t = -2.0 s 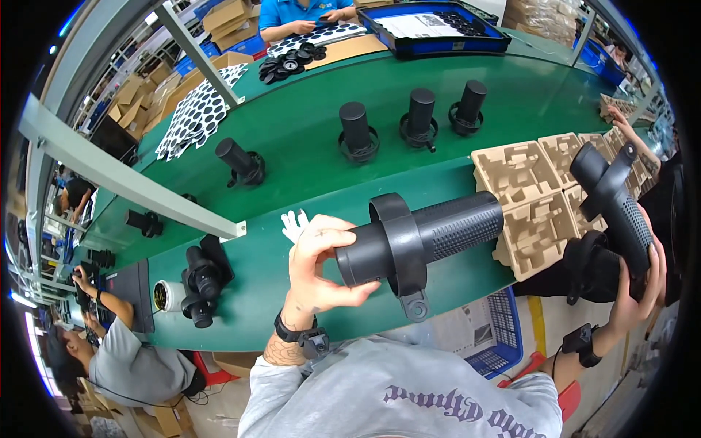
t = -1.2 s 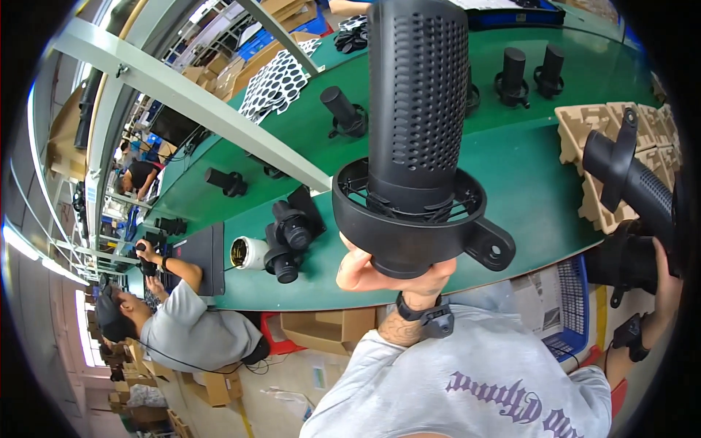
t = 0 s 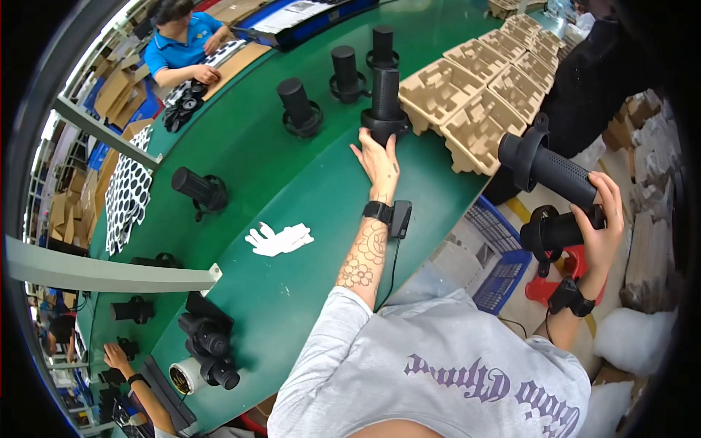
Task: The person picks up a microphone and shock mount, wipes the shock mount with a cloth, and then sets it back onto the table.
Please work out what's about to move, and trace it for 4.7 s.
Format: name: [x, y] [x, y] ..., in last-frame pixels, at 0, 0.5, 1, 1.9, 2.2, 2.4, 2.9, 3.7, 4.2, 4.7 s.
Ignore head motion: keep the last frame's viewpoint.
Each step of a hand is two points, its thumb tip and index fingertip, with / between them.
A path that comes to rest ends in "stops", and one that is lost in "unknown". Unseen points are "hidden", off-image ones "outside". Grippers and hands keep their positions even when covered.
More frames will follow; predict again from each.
black microphone with shock mount: [384, 106] [386, 125] [386, 125] hidden hidden hidden hidden hidden hidden hidden
black microphone with shock mount: [545, 168] [548, 199] [492, 214] [296, 193] [309, 214] [320, 219] [337, 225] [334, 212] [367, 135] [364, 125]
black microphone with shock mount: [556, 232] [553, 268] [518, 272] [361, 228] [375, 242] [380, 250] [398, 277] [385, 273] [416, 171] [361, 197]
left hand: [395, 136]/[366, 127] [398, 148]/[369, 132] [378, 193]/[389, 175] [298, 267]/[294, 260] [333, 281]/[287, 263] [324, 277]/[268, 242] [353, 305]/[331, 304] [324, 293]/[321, 290] [284, 252]/[276, 237] [351, 258]/[308, 215]
right hand: [581, 208]/[592, 176] [585, 240]/[601, 206] [543, 231]/[549, 188] [341, 141]/[305, 119] [390, 175]/[343, 121] [412, 201]/[374, 121] [411, 197]/[362, 136] [401, 186]/[358, 119] [377, 130]/[367, 94] [425, 97]/[402, 89]

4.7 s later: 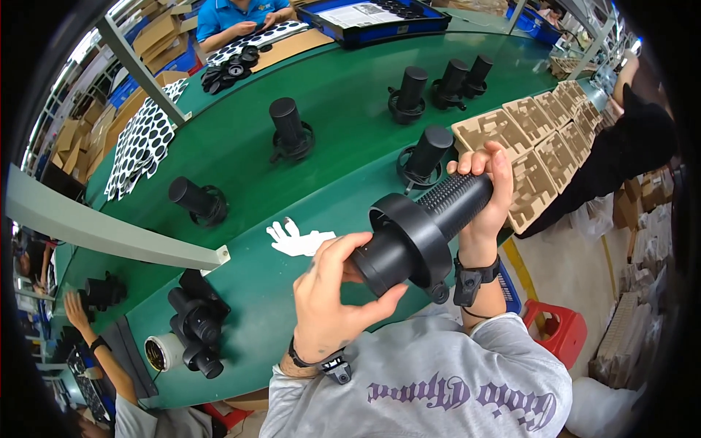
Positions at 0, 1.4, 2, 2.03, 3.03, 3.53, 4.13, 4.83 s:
black microphone with shock mount: [422, 232] [395, 263] [413, 275] [414, 277] [415, 207] [408, 217] stops
black microphone with shock mount: [475, 77] [475, 77] [475, 77] [475, 77] [475, 77] [493, 77] [497, 96] [562, 177]
black microphone with shock mount: [449, 84] [449, 84] [449, 84] [449, 84] [449, 84] [449, 84] [494, 72] [622, 148]
left hand: [393, 287]/[365, 235] [391, 335]/[398, 339] [402, 333]/[411, 329] [404, 337]/[413, 332] [397, 247]/[365, 196] [363, 273]/[346, 249] [360, 262]/[341, 238] [518, 263]/[493, 174]
right hand: [502, 157]/[483, 141] [436, 191]/[420, 188] [444, 205]/[435, 200] [445, 206]/[437, 200] [430, 150]/[429, 125] [490, 65]/[499, 59] [486, 82]/[472, 63] [569, 130]/[512, 69]

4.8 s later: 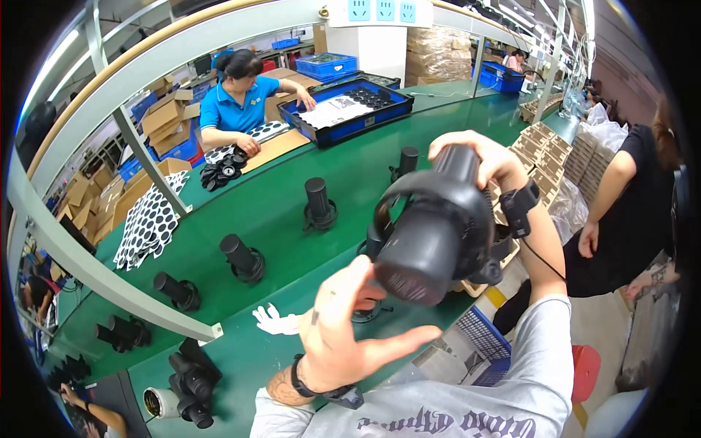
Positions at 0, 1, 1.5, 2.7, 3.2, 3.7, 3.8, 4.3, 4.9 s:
black microphone with shock mount: [482, 241] [458, 275] [464, 294] hidden hidden hidden hidden hidden [427, 382]
black microphone with shock mount: [438, 219] [404, 296] [417, 318] [446, 385] [435, 393] [437, 396] [437, 395] [434, 395] [446, 401]
left hand: [424, 325]/[366, 263] [372, 385]/[417, 378] [372, 374]/[416, 365] [399, 414]/[414, 402] [386, 422]/[400, 407] [378, 427]/[399, 411] [377, 426]/[398, 413] [388, 415]/[400, 404] [380, 426]/[383, 420]
right hand: [482, 195]/[431, 155] [456, 225]/[379, 218] [459, 247]/[380, 239] [486, 340]/[435, 322] [480, 355]/[433, 330] [483, 357]/[433, 332] [480, 357]/[431, 333] [481, 358]/[438, 333] [480, 367]/[450, 334]

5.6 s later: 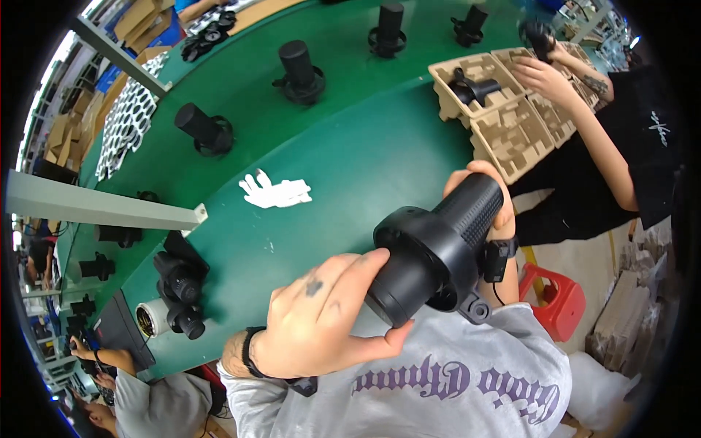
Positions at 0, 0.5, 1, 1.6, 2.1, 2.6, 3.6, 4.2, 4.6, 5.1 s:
black microphone with shock mount: hidden hidden hidden [422, 171] [426, 171] [421, 188] [414, 220] [441, 160] [430, 152] [449, 159]
black microphone with shock mount: [436, 247] [424, 218] [412, 210] [465, 52] [467, 27] [423, 29] [366, 80] [397, 90] [391, 102] [389, 93]
left hand: [393, 322]/[382, 266] [381, 305]/[387, 272] [376, 307]/[420, 302] [405, 270]/[363, 181] [388, 243]/[394, 197] [390, 264]/[435, 268] [396, 286]/[446, 287] [330, 240]/[355, 227] [288, 262]/[300, 246] [314, 248]/[328, 230]
right hand: [499, 231]/[457, 163] [486, 187]/[420, 124] [465, 170]/[404, 119] [476, 96]/[434, 76] [477, 81]/[449, 71] [481, 82]/[443, 67] [431, 95]/[388, 88] [406, 110]/[411, 64] [390, 105]/[398, 63] [447, 158]/[450, 129]

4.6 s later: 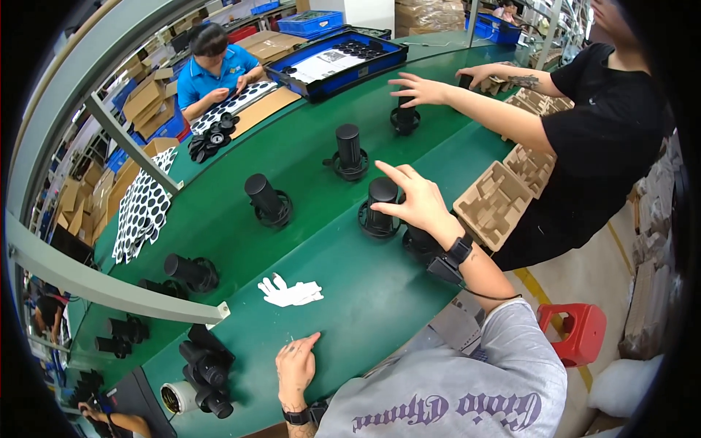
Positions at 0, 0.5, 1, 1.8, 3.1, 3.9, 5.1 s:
black microphone with shock mount: [421, 241] [437, 244] [440, 238] [440, 238] hidden hidden hidden
black microphone with shock mount: [466, 82] [466, 82] [407, 103] [441, 126] [456, 264] [458, 276] [471, 288]
black microphone with shock mount: [405, 114] [405, 114] [405, 114] [405, 114] [375, 266] [372, 284] [399, 301]
left hand: [307, 351]/[316, 336] [330, 337]/[340, 321] [330, 350]/[326, 334] [327, 360]/[325, 348] [378, 332]/[312, 299] [366, 352]/[405, 357] [377, 368]/[399, 357]
right hand: [380, 207]/[382, 167] [434, 245]/[433, 218] [394, 91]/[399, 83] [422, 108]/[391, 88] [429, 192]/[372, 177] [417, 200]/[357, 193] [433, 221]/[379, 207]

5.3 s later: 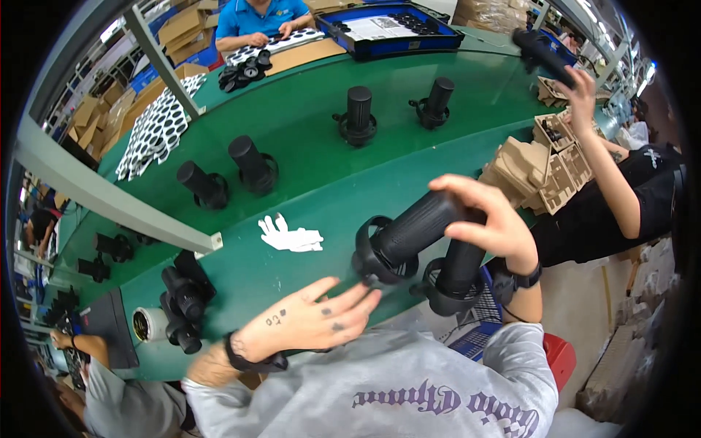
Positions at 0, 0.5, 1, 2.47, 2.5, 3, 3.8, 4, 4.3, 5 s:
black microphone with shock mount: [458, 268] [463, 234] [473, 234] [518, 246] [510, 249] [502, 268] [485, 181] [469, 160] [486, 143] [486, 143]
black microphone with shock mount: [405, 235] [414, 199] stops
black microphone with shock mount: [435, 103] [435, 103] [435, 103] [435, 103] [435, 103] [435, 103] [435, 103] [435, 103] [435, 103] [447, 84]
black microphone with shock mount: [357, 115] [357, 115] [357, 115] [357, 115] [357, 115] [357, 115] [357, 115] [357, 115] [357, 115] [409, 56]
left hand: [344, 318]/[362, 310] [339, 295]/[354, 282] [410, 307]/[403, 254] [403, 314]/[429, 311] [404, 313]/[434, 316] [415, 344]/[440, 339] [306, 296]/[323, 289] [303, 316]/[312, 304] [305, 321]/[308, 309] [303, 321]/[310, 311]
right hand: [450, 232]/[434, 182] [457, 205]/[465, 152] [493, 166]/[468, 141] [477, 158]/[439, 147] [479, 159]/[442, 148] [486, 171]/[449, 166] [470, 176]/[476, 179] [449, 173]/[454, 161] [473, 92]/[481, 69] [424, 92]/[414, 76]

